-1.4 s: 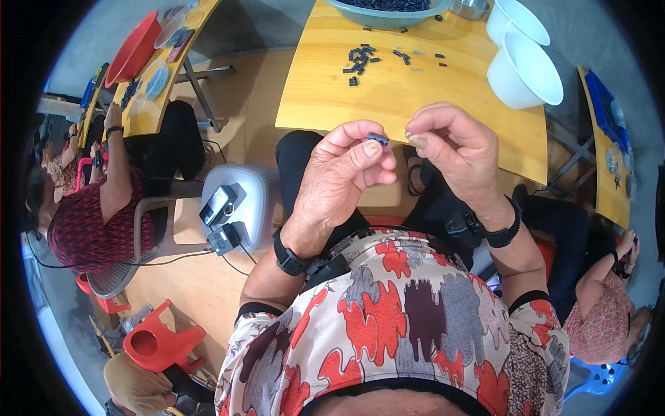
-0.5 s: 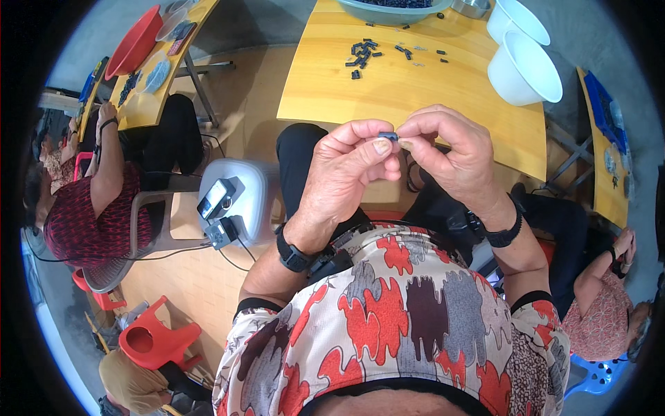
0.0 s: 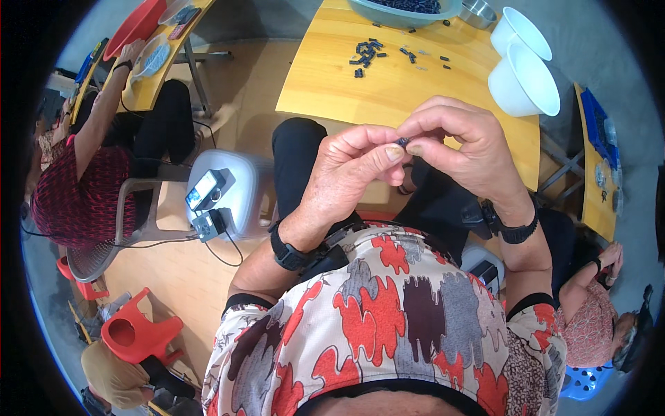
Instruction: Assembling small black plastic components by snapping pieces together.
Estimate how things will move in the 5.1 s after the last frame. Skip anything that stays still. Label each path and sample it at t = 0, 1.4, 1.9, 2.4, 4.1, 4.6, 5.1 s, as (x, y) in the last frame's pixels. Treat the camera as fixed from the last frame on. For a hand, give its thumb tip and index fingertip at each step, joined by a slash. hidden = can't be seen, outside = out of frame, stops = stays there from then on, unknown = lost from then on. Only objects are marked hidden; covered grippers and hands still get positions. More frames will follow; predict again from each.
small black plastic housing: (401, 141) (402, 144) (398, 140) (388, 133) (368, 123) (370, 120) (373, 115)
tiny silver metal insert: (404, 140) (402, 142) (399, 138) (389, 132) (370, 121) (371, 118) (375, 114)
left hand: (393, 152)/(402, 142) (393, 151)/(403, 147) (389, 147)/(400, 147) (380, 141)/(391, 139) (360, 130)/(367, 127) (362, 127)/(370, 124) (366, 122)/(373, 121)
right hand: (414, 144)/(406, 134) (413, 142)/(411, 133) (407, 141)/(402, 133) (397, 132)/(392, 121) (420, 66)/(421, 63) (421, 65)/(422, 63) (420, 62)/(419, 57)

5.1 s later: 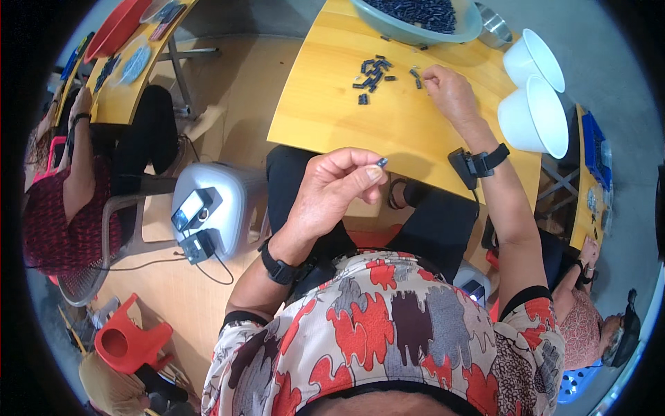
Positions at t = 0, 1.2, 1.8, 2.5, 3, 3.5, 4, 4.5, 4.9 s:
small black plastic housing: (381, 162) (386, 164) (407, 192) (410, 202) (409, 204) (408, 206) (406, 208) (407, 210) (409, 201)
tiny silver metal insert: (383, 161) (387, 161) (411, 190) hidden hidden hidden hidden hidden hidden
small black plastic cap piece: hidden (435, 118) (426, 207) (425, 220) (424, 222) (415, 226) (413, 230) (410, 231) (411, 223)
left hand: (374, 171)/(380, 168) (379, 173)/(386, 167) (397, 202)/(405, 195) (401, 214)/(408, 203) unknown
right hand: (428, 83)/(427, 77) (440, 114)/(431, 107) (428, 190)/(424, 175) (432, 198)/(427, 187) (429, 203)/(429, 192) (422, 204)/(418, 199) (419, 205)/(422, 195) (418, 204)/(419, 203) (412, 207)/(420, 196)

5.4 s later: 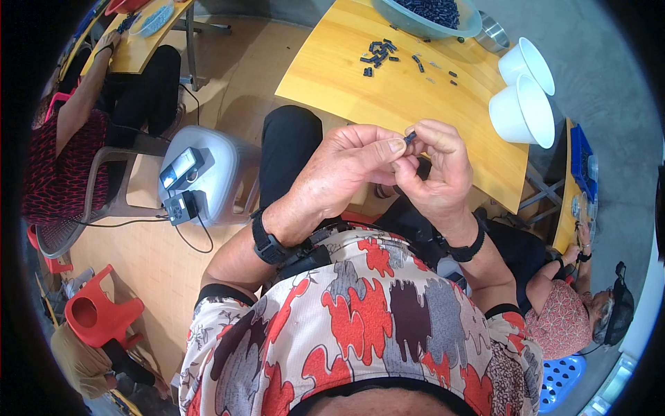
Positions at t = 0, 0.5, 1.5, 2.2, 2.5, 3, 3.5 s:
left hand: (397, 141)/(411, 150) (397, 140)/(412, 153) (400, 139)/(413, 149) (400, 138)/(412, 151) (406, 147)/(416, 162) (404, 147)/(412, 164) (404, 146)/(413, 158)
right hand: (395, 157)/(416, 134) (397, 155)/(418, 136) (404, 154)/(417, 127) (404, 155)/(415, 129) (402, 156)/(413, 134) (397, 155)/(409, 135) (412, 156)/(420, 135)

